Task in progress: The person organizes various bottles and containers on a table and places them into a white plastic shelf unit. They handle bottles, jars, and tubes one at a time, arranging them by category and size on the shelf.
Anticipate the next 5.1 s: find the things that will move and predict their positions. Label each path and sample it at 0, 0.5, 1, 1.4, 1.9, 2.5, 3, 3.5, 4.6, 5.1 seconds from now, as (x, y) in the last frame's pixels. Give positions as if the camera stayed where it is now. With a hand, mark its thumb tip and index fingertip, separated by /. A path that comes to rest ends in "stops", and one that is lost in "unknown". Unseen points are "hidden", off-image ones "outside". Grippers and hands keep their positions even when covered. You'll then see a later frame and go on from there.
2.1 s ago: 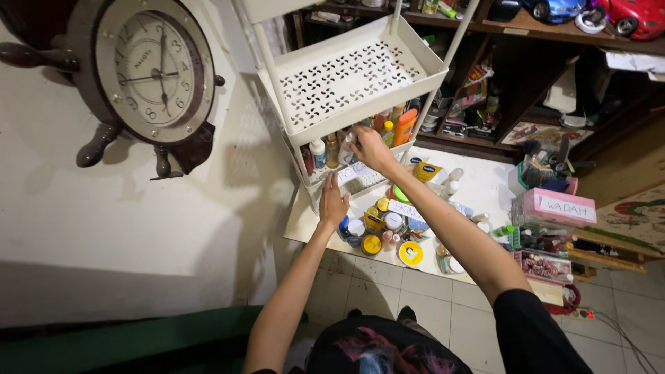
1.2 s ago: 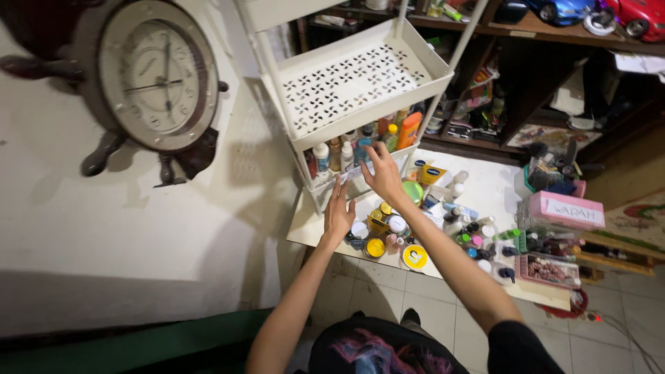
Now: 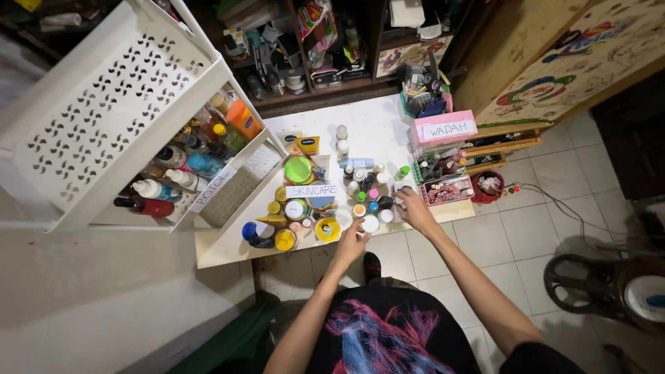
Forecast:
pink bottle with pink cap: (373, 195) (373, 195) (373, 195) (370, 194) (364, 159) (202, 178) (154, 184) (172, 186) stops
left hand: (370, 237)/(363, 220) (370, 234)/(360, 217) (350, 236)/(340, 217) (330, 234)/(322, 216) (319, 206)/(313, 189) (195, 217)/(173, 206) (192, 222)/(156, 207) (186, 226)/(159, 212) (332, 226)/(330, 213) (337, 220)/(334, 208)
right hand: (397, 207)/(394, 196) (388, 201)/(383, 195) (376, 193)/(374, 184) (372, 200)/(367, 188) (371, 148)/(375, 143) (201, 174)/(194, 157) (133, 190)/(126, 182) (151, 199)/(136, 188) (407, 197)/(410, 191) (392, 176)/(391, 166)

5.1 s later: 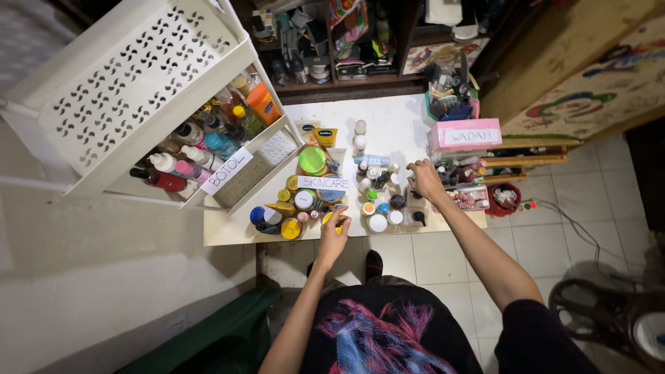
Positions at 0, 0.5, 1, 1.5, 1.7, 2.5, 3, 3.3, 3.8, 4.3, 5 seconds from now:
clear pinkish bottle with white cap: (395, 181) (398, 176) (405, 157) (406, 159) (400, 169) (402, 182) stops
dark pump bottle with orange label: (397, 202) (397, 202) (397, 202) (397, 202) (397, 202) (399, 199) (397, 168) (312, 176) (174, 183) (162, 182) (183, 185)
left hand: (348, 221)/(346, 208) (348, 215)/(344, 204) (344, 203)/(342, 192) (351, 200)/(351, 188) (352, 207)/(351, 195) (353, 212)/(351, 201) (341, 203)/(338, 192) (311, 199)/(305, 181) (196, 214)/(163, 202) (197, 219)/(158, 203) (218, 208)/(179, 199)
right hand: (409, 180)/(408, 170) (393, 182)/(403, 175) (413, 150)/(414, 145) (409, 159)/(415, 147) (395, 178)/(403, 160) (402, 207)/(400, 200) (407, 149)/(403, 140) (317, 140)/(312, 135) (172, 169)/(170, 157) (141, 187)/(128, 180) (280, 181)/(274, 170)

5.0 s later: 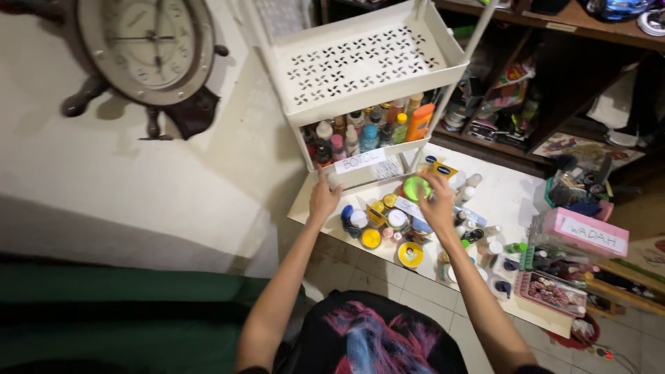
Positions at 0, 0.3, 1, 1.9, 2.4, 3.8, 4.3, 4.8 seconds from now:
square beige bottle with dark pump: (507, 266) (507, 266) (507, 266) (507, 266) (507, 266) (507, 219) (433, 227) (383, 165)
left hand: (342, 188)/(317, 167) (383, 225)/(374, 205) (441, 251)/(438, 236) (432, 249)/(429, 236) (437, 242)/(437, 231) (542, 236)/(516, 209) (450, 241)/(426, 218) (356, 226)/(349, 216)
right hand: (420, 188)/(421, 177) (503, 221)/(507, 212) (514, 223)/(515, 217) (502, 230)/(505, 221) (531, 266)/(531, 254) (548, 187)/(541, 179) (463, 216)/(457, 204) (398, 180)/(390, 171)

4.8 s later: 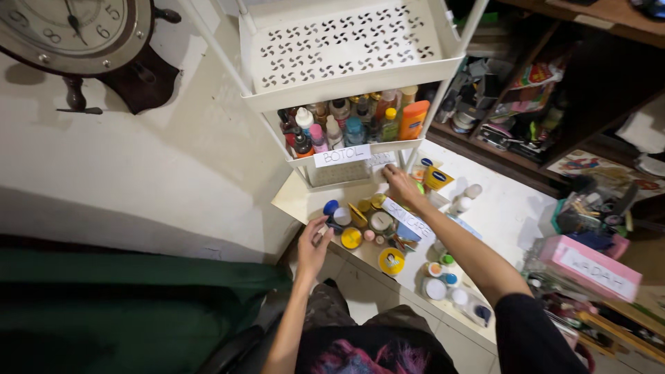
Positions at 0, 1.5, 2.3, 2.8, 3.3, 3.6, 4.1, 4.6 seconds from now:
square beige bottle with dark pump: (380, 166) (396, 163) stops
square whitish bottle with dark pump: (478, 311) (478, 311) (478, 311) (477, 309) (493, 295) (459, 265) (385, 210) (361, 157)
left hand: (332, 231)/(327, 218) (353, 252)/(352, 243) (466, 304)/(464, 293) (467, 308)/(464, 296) (507, 321)/(491, 287) (516, 308)/(493, 261) (407, 240)/(397, 209) (367, 171)/(359, 148)
right hand: (392, 185)/(384, 174) (424, 208)/(425, 192) (539, 304)/(526, 284) (503, 327)/(502, 318) (549, 297)/(545, 284) (514, 276)/(511, 264) (487, 265)/(490, 245) (456, 264)/(458, 253)

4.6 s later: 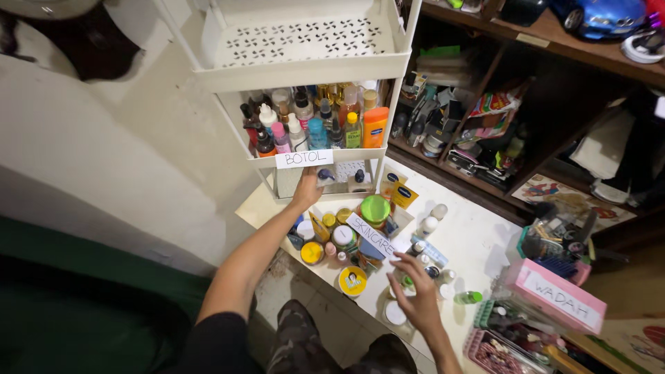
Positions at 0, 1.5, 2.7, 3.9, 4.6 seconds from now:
square whitish bottle with dark pump: (324, 178) (350, 173) hidden hidden hidden
roll-on deodorant with translucent cap: (437, 212) (437, 212) (437, 212) (449, 220) (382, 227)
left hand: (321, 187)/(315, 164) (346, 178)/(347, 170) (390, 321)/(391, 315) (345, 308)/(346, 300) (385, 252)/(375, 218)
right hand: (390, 277)/(393, 265) (381, 302)/(384, 290) (478, 314)/(477, 285) (446, 223)/(452, 211) (385, 242)/(386, 210)

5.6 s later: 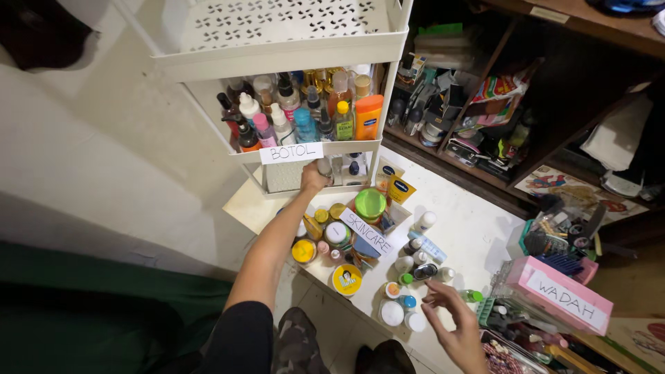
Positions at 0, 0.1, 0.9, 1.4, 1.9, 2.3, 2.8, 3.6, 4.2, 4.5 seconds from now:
roll-on deodorant with translucent cap: (323, 167) (329, 170) (338, 170) (334, 177) stops
roll-on deodorant with white cap: (425, 221) (425, 221) (425, 221) (423, 225) (456, 223) (455, 257) (410, 265) (295, 172) (323, 172) hidden
left hand: (331, 180)/(323, 163) (336, 184)/(329, 166) (343, 186)/(334, 167) (351, 295)/(350, 284) (364, 292)/(363, 278) (433, 287)/(437, 265) (422, 311)/(404, 273) (295, 181)/(292, 163) (331, 176)/(326, 162) (329, 175)/(334, 168)
right hand: (423, 308)/(428, 282) (420, 305)/(424, 281) (457, 241)/(467, 223) (426, 233)/(420, 213) (457, 225)/(466, 213) (491, 246)/(462, 223) (426, 268)/(406, 236) (405, 287)/(408, 259) (399, 309)/(403, 289) (396, 305)/(402, 286)

